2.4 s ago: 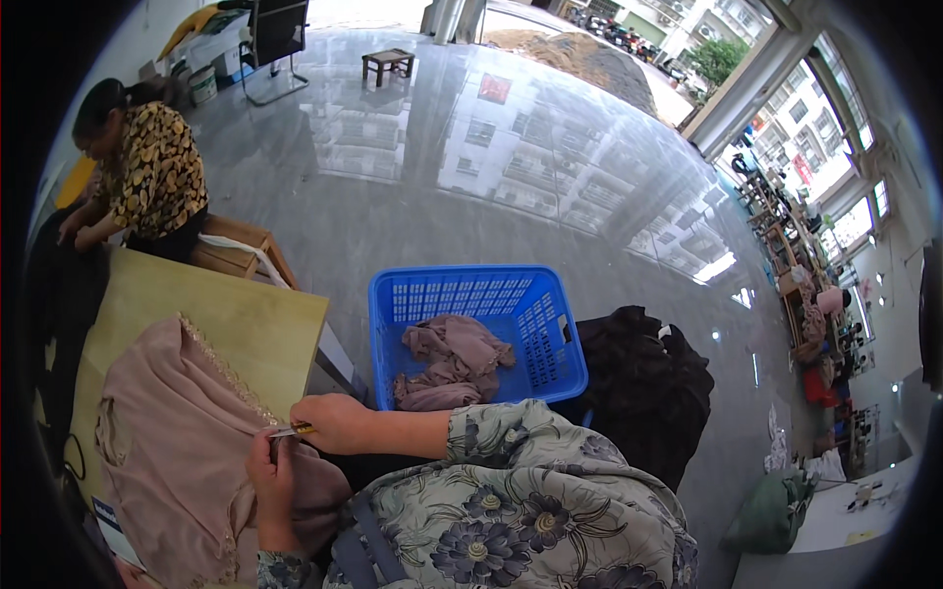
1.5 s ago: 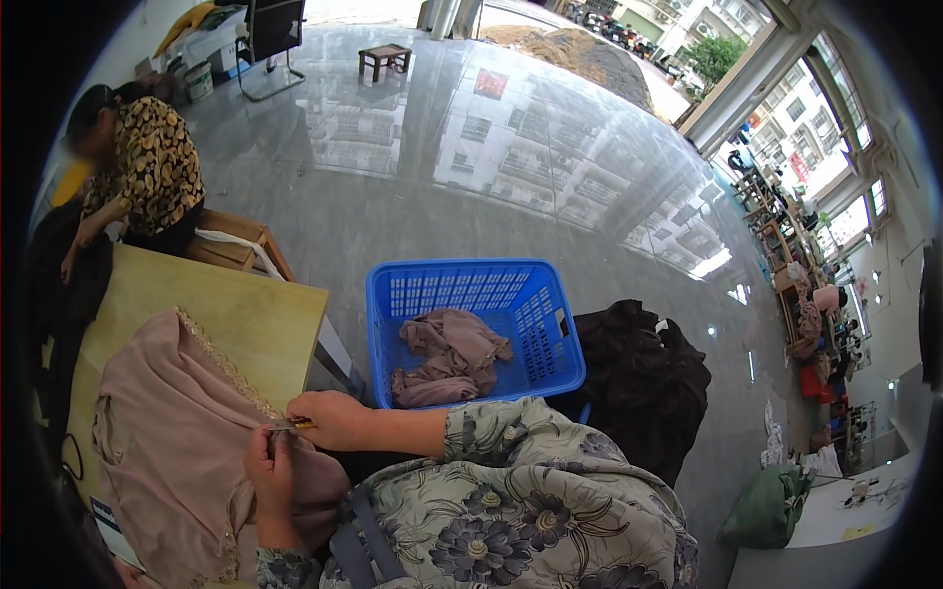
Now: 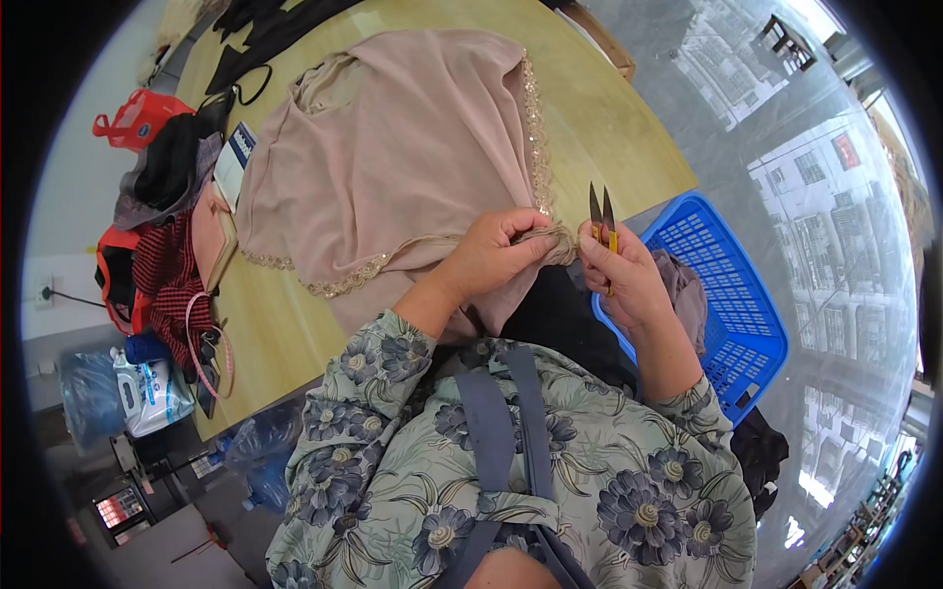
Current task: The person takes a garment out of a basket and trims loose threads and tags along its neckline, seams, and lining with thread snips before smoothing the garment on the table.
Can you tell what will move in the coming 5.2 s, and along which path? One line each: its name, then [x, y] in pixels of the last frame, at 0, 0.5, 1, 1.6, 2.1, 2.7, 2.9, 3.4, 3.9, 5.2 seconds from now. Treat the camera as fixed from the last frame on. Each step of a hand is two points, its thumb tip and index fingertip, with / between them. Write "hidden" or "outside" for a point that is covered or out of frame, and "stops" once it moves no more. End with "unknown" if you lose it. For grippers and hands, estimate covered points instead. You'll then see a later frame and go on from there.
pink garment with sequin trim: [405, 169] [405, 173] [408, 169] [406, 171] [405, 172] [403, 175] [403, 174] [403, 174] [403, 173] [374, 181]
yellow-handled thread snips: [606, 225] [596, 242] [586, 250] [583, 247] [598, 245] [598, 245] [594, 242] [585, 237] [601, 229] [656, 96]
right hand: [585, 237]/[582, 242] [589, 259]/[587, 237] [577, 263]/[576, 240] [577, 257]/[576, 239] [587, 256]/[591, 230] [591, 253]/[594, 228] [588, 254]/[590, 227] [583, 249]/[583, 225] [585, 242]/[589, 221] [629, 111]/[621, 98]

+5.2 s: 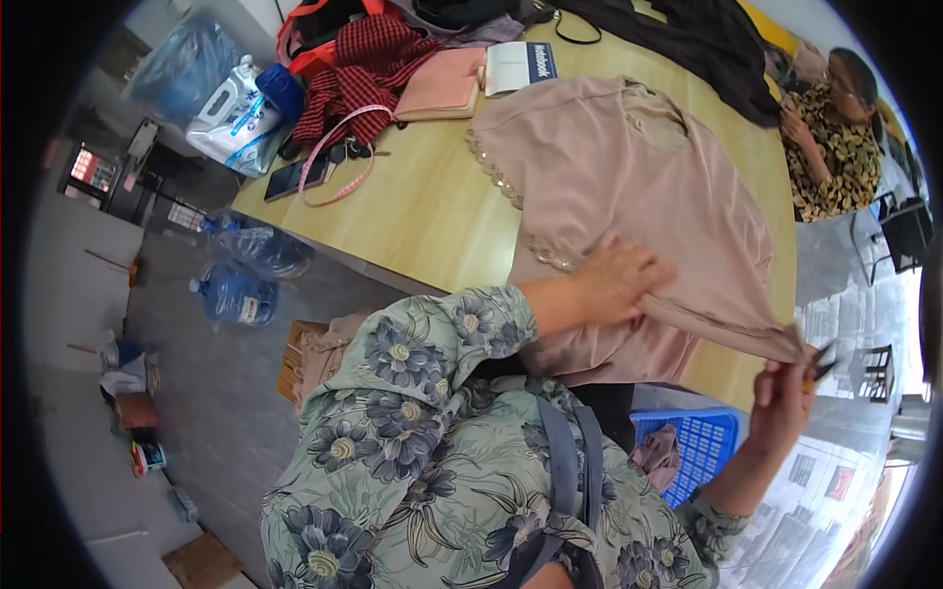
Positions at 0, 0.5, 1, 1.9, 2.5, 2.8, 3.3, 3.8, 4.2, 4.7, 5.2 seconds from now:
pink garment with sequin trim: [641, 221] [649, 226] [681, 185] [628, 216] [631, 216] [647, 228] [629, 240] [628, 226] [649, 229] [640, 238] [642, 242]
yellow-handled thread snips: [813, 370] hidden hidden [732, 260] [788, 226] [791, 263] [700, 264] [627, 240] [640, 239] [646, 264] [641, 272]
left hand: [643, 307]/[673, 272] [480, 91]/[485, 83] outside [522, 188]/[514, 186] [524, 197]/[521, 185] [521, 237]/[528, 231] [557, 348]/[574, 343] [565, 321]/[574, 311] [594, 251]/[596, 226] [589, 256]/[586, 246] [604, 259]/[604, 250]

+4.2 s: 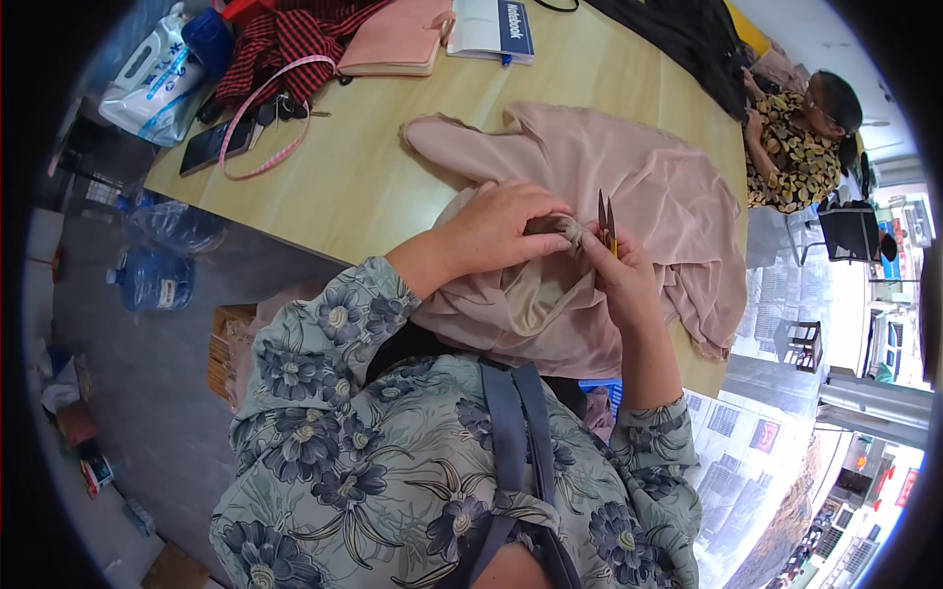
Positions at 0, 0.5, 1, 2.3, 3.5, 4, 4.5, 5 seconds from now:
pink garment with sequin trim: [619, 221] [606, 228] [606, 231] [604, 232] [598, 233] [606, 249] [603, 244] [591, 225]
yellow-handled thread snips: [607, 230] [607, 253] [601, 261] [606, 270] [613, 268] [669, 303] [686, 285] [705, 280]
left hand: [558, 240]/[561, 212] [552, 244]/[549, 233] [566, 247]/[567, 237] [569, 237]/[571, 230] [566, 222]/[572, 216] [555, 239]/[571, 208] [505, 135]/[513, 128] [582, 310]/[589, 294]
right hand: [587, 235]/[581, 236] [586, 255]/[582, 253] [582, 266]/[578, 268] [595, 272]/[593, 257] [598, 271]/[606, 255] [653, 294]/[666, 277] [683, 283]/[692, 279] [697, 274]/[702, 274]

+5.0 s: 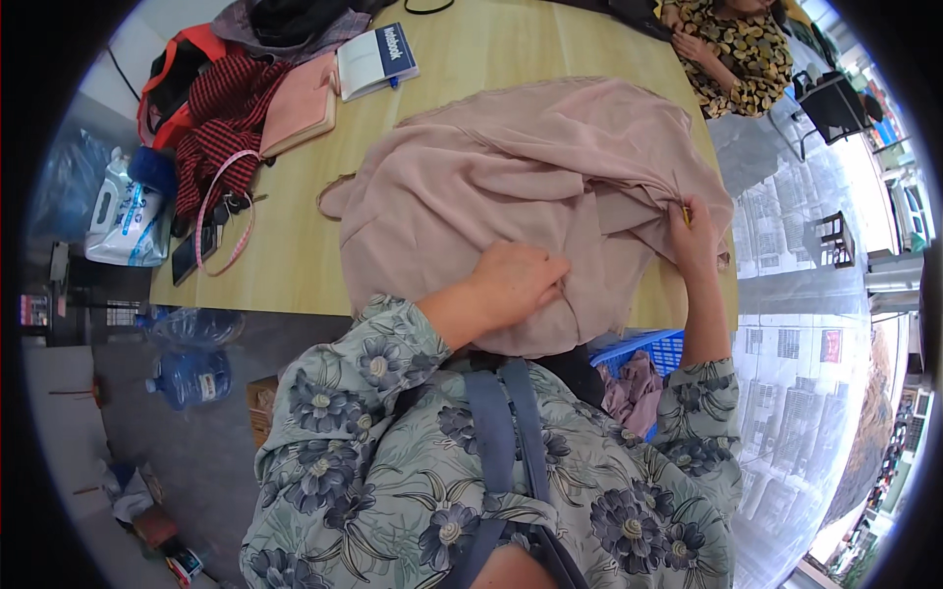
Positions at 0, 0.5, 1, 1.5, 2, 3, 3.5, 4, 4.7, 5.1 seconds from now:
pink garment with sequin trim: [538, 199] [572, 220] [530, 226] [565, 219] [573, 218] [561, 222] [561, 223] [563, 224] stops
yellow-handled thread snips: [684, 208] [788, 157] [661, 147] [612, 211] [595, 218] [597, 214] [604, 222] [596, 199] [622, 196] [616, 226]
left hand: [554, 286]/[557, 267] [349, 215]/[354, 218] [332, 203]/[336, 202] [530, 191]/[532, 176] [565, 208]/[563, 195] [528, 171]/[528, 176] [533, 169]/[535, 171] [550, 199]/[549, 207] [566, 217]/[562, 217] [558, 212]/[558, 218]
right hand: [672, 204]/[679, 202] [774, 148]/[776, 144] [646, 141]/[648, 131] [595, 205]/[601, 193] [573, 212]/[570, 213] [573, 219]/[573, 217] [583, 231]/[583, 227] [575, 198]/[581, 194] [596, 203]/[601, 201] [600, 228]/[609, 200]

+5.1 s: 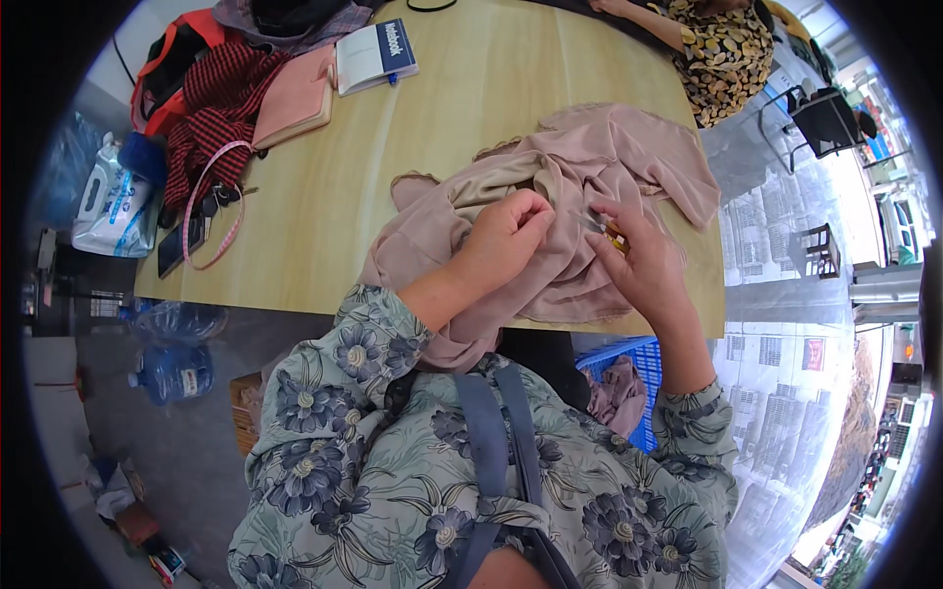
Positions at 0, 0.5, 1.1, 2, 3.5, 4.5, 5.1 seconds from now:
pink garment with sequin trim: [560, 228] [554, 227] [549, 227] [545, 225] [544, 197] [584, 213] [518, 227]
yellow-handled thread snips: [609, 233] [569, 216] [578, 233] [569, 225] [583, 229] [846, 151] [676, 151]
left hand: [551, 216]/[549, 223] [548, 226]/[549, 232] [533, 201]/[538, 207] [533, 191]/[538, 195] [440, 149]/[464, 157] [400, 166]/[427, 147] [388, 193]/[418, 174]
right hand: [593, 234]/[602, 207] [584, 233]/[579, 209] [587, 247]/[587, 223] [583, 240]/[585, 222] [590, 248]/[598, 240] [846, 144]/[846, 137] [670, 145]/[674, 141]

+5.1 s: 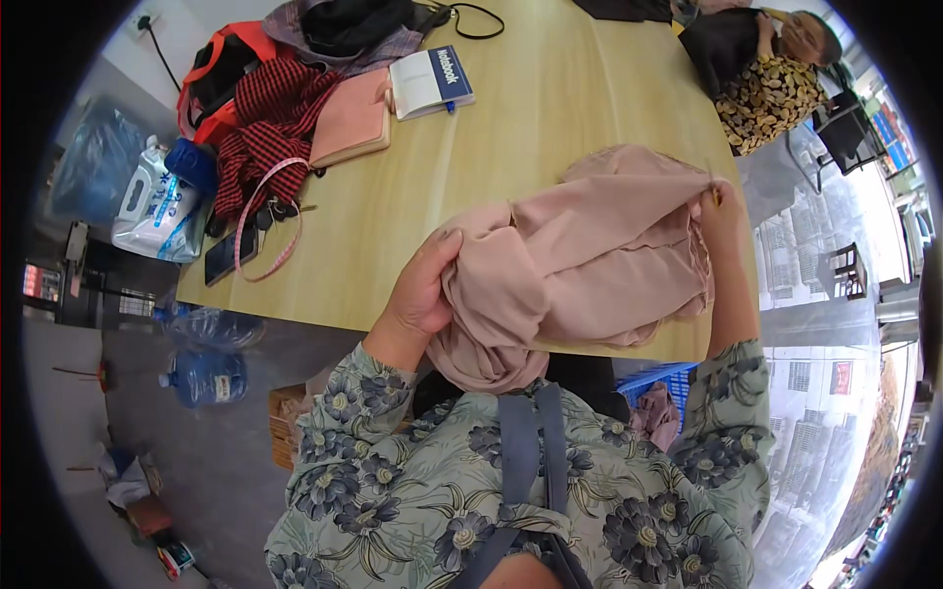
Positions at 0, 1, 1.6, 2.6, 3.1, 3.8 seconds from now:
pink garment with sequin trim: [567, 265] [571, 261] [592, 266] [590, 268] [579, 249] [578, 254]
yellow-handled thread snips: [715, 191] [564, 317] [655, 194] [578, 196] [576, 301] [573, 301]
left hand: [449, 229]/[478, 212] [432, 243]/[477, 227] [492, 245]/[524, 237] [524, 262]/[550, 237] [487, 224]/[508, 207] [501, 247]/[516, 226]
right hand: [709, 186]/[713, 181] [565, 315]/[563, 294] [628, 204]/[625, 185] [569, 205]/[575, 189] [554, 298]/[565, 276] [547, 304]/[550, 284]

